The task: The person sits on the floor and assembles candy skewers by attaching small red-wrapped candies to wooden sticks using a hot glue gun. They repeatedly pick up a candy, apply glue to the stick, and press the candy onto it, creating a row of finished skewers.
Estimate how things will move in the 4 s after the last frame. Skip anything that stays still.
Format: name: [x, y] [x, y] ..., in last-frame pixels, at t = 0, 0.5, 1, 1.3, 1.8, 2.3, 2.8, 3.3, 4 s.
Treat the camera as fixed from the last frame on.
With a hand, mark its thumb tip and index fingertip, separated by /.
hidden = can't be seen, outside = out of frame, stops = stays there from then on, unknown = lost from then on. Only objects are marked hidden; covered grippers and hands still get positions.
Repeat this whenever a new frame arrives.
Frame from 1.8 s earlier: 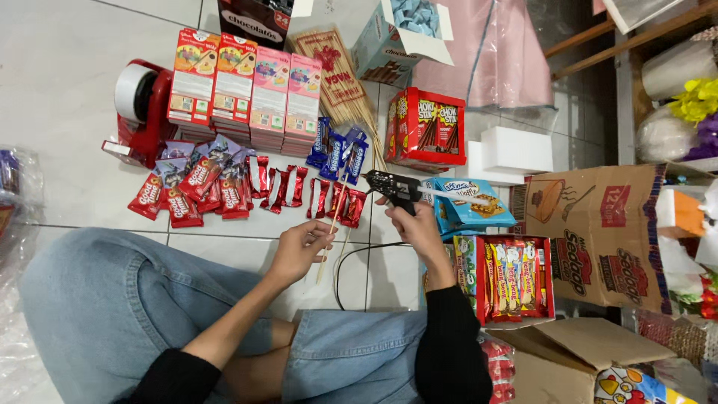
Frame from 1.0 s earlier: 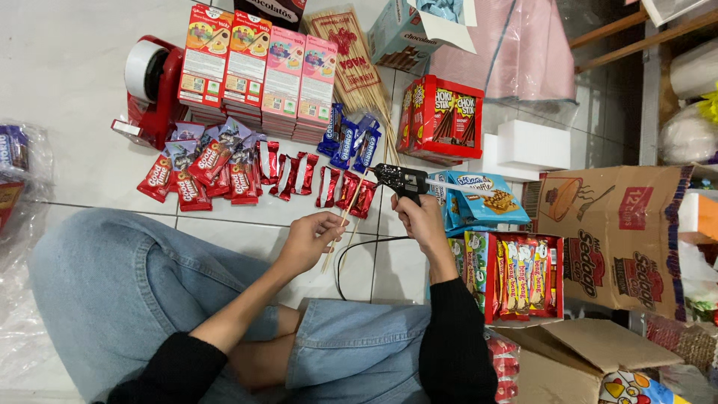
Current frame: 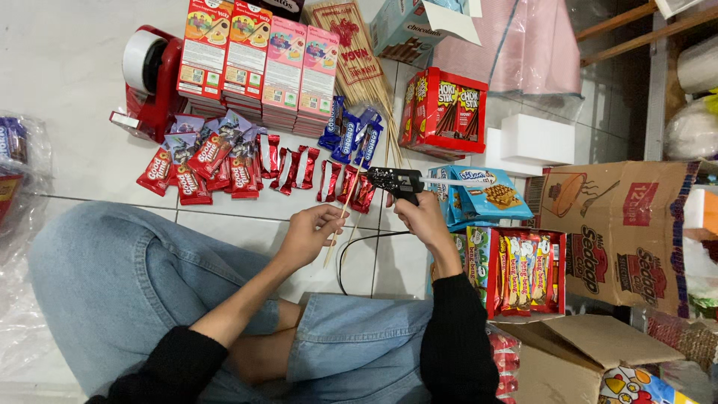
black hot glue gun: [395, 181] [392, 183] [402, 176] [404, 175] [402, 176] [399, 183] [392, 228] [394, 222] [394, 222]
wooden skewer: [342, 214] [342, 214] [342, 215] [342, 216] [344, 214] [343, 215] [338, 213] [326, 221] [325, 219]
left hand: [342, 221]/[343, 215] [342, 220]/[344, 214] [342, 221]/[343, 214] [343, 221]/[344, 214] [343, 222]/[346, 216] [343, 221]/[346, 215] [336, 220]/[341, 215] [326, 229]/[329, 224] [325, 228]/[327, 222]
right hand: [391, 204]/[402, 217] [392, 206]/[401, 217] [398, 198]/[407, 212] [400, 197]/[407, 212] [398, 201]/[405, 214] [400, 199]/[405, 209] [405, 260]/[414, 233] [327, 221]/[328, 217] [325, 218]/[325, 218]

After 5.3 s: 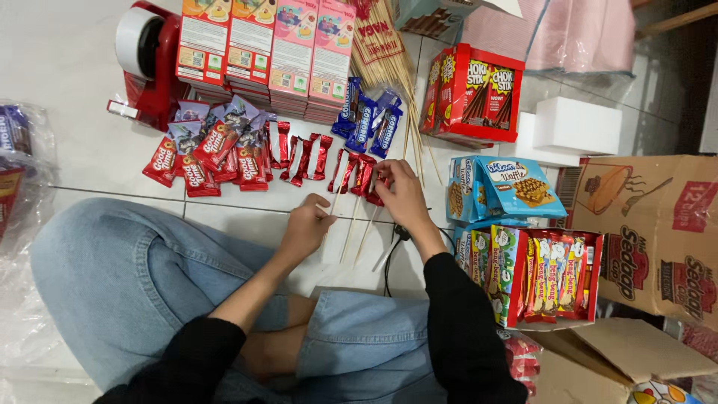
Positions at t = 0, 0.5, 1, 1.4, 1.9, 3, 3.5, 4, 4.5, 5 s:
wooden skewer: [332, 208] [306, 192] [292, 198] [281, 203] [282, 204] [294, 205] [293, 210] stops
left hand: [332, 218]/[326, 208] [296, 206]/[301, 198] [328, 199]/[328, 175] [324, 196]/[327, 181] [322, 196]/[323, 186] [333, 193]/[329, 188] [327, 194]/[329, 191] stops
right hand: [378, 185]/[377, 168] [366, 184]/[360, 158] [348, 189]/[341, 172] [347, 192]/[345, 179] [346, 189]/[347, 185] [340, 184]/[349, 184] [346, 185]/[348, 183] [351, 181]/[346, 182] [348, 180]/[346, 181] [356, 179]/[348, 182]

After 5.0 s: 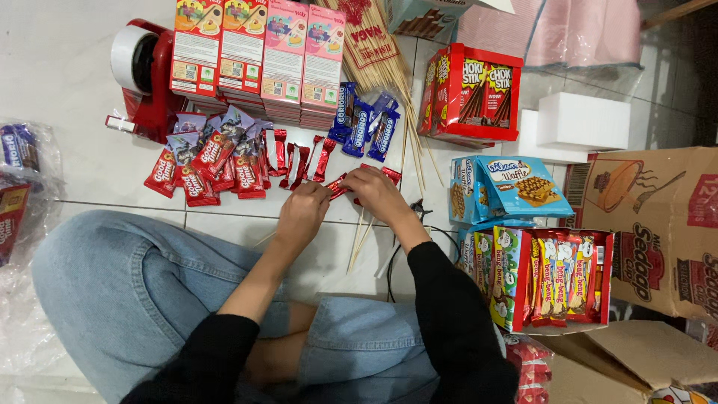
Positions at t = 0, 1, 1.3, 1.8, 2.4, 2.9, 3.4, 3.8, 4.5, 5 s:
black hot glue gun: [417, 211] [417, 211] [417, 211] [417, 211] [417, 211] [414, 228] [412, 230] [412, 230] [412, 230] [412, 219]
wooden skewer: [292, 220] [292, 221] [293, 222] [311, 216] [346, 230] stops
wooden skewer: hidden hidden hidden hidden hidden hidden [419, 142] [433, 144] [337, 204] [337, 203]
left hand: [324, 198]/[331, 195] [326, 197]/[332, 194] [325, 199]/[331, 196] [327, 196]/[329, 190] [314, 187]/[315, 163] [318, 195]/[325, 178] [320, 195]/[323, 191] [324, 195]/[323, 185] [344, 190]/[342, 182] [339, 187]/[338, 180]
right hand: [352, 183]/[344, 187] [349, 181]/[344, 187] [348, 183]/[343, 187] [360, 169]/[353, 164] [348, 198]/[346, 184] [414, 249]/[432, 236] [429, 174]/[432, 173] [423, 181]/[431, 183] [389, 227]/[395, 227] [425, 239]/[432, 240]

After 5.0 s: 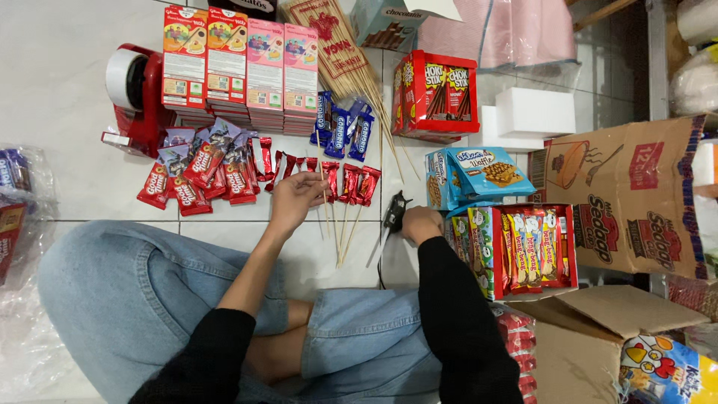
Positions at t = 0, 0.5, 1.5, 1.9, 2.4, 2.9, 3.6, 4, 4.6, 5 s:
black hot glue gun: [395, 214] [413, 156] [381, 154] [384, 152] [374, 163] [372, 163] [403, 182] [396, 211] stops
wooden skewer: [325, 199] [333, 197] [338, 196] [338, 194] [336, 193] [336, 192] [334, 192] [326, 195] [325, 207] [313, 206]
left hand: [326, 183]/[324, 178] [335, 191]/[335, 184] [339, 197]/[343, 189] [340, 196]/[343, 189] [336, 192]/[337, 185] [336, 193]/[336, 185] [335, 191]/[335, 185] [329, 193]/[330, 187] [324, 197]/[324, 192] [297, 192]/[297, 180]
right hand: [409, 231]/[416, 231] [423, 178]/[422, 186] [382, 176]/[391, 190] [384, 176]/[394, 188] [378, 184]/[388, 193] [377, 188]/[389, 197] [414, 212]/[408, 185] [417, 231]/[420, 201] [321, 221]/[323, 232] [315, 230]/[317, 241]

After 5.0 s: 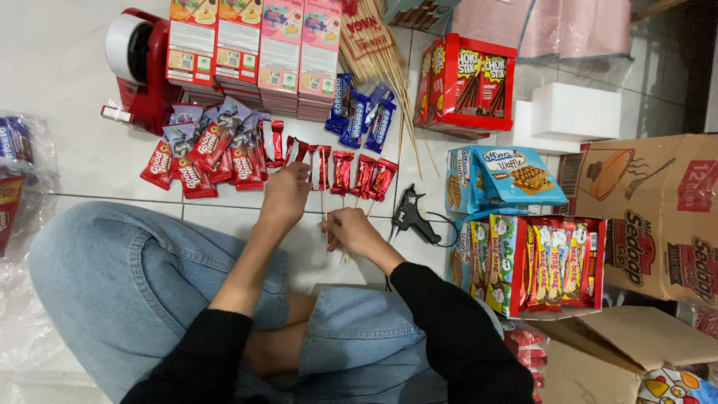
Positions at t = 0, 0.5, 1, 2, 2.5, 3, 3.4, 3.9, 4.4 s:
wooden skewer: [323, 200] [322, 200] [321, 201] [315, 215] [310, 187] [313, 172] [294, 177] [270, 185] [270, 181]
left hand: [307, 184]/[308, 170] [307, 182]/[307, 167] [315, 188]/[311, 170] [328, 196]/[314, 164] [307, 190]/[308, 166] [324, 188]/[312, 150] [307, 185]/[313, 159] [304, 188]/[313, 162] [303, 190]/[310, 165]
right hand: [323, 225]/[325, 236] [322, 227]/[323, 238] [318, 227]/[320, 241] [324, 229]/[327, 234] [348, 180]/[337, 149] [346, 177]/[339, 143] [341, 179]/[323, 148] [330, 181]/[323, 160] [328, 183]/[323, 164]

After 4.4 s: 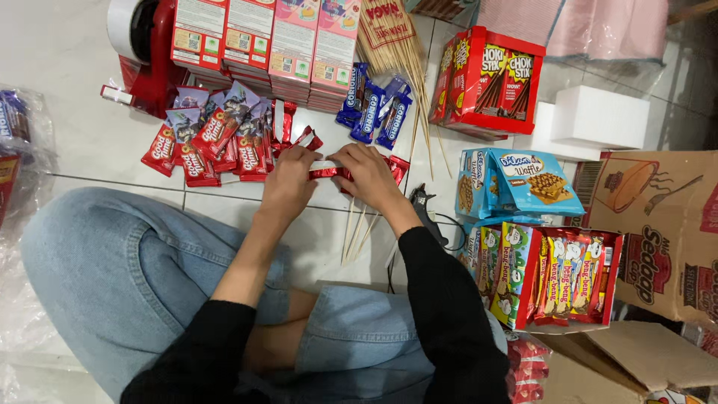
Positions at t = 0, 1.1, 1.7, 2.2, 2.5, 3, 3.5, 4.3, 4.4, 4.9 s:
wooden skewer: [276, 173] hidden hidden hidden hidden [279, 184] [278, 184] [298, 198] [301, 200] [314, 209]
left hand: [310, 184]/[319, 158] [294, 176]/[302, 174] [296, 176]/[302, 169] [307, 174]/[311, 168] [309, 171]/[313, 165] [314, 174]/[314, 166] [313, 174]/[314, 166] [329, 177]/[320, 169] [331, 176]/[321, 167] [333, 176]/[326, 163]
right hand: [336, 179]/[333, 158] [334, 176]/[326, 163] [334, 171]/[321, 173] [325, 175]/[327, 180] [327, 182]/[328, 182] [339, 189]/[333, 181] [334, 165]/[332, 161] [337, 164]/[337, 157] [337, 163]/[337, 157] [446, 154]/[448, 135]

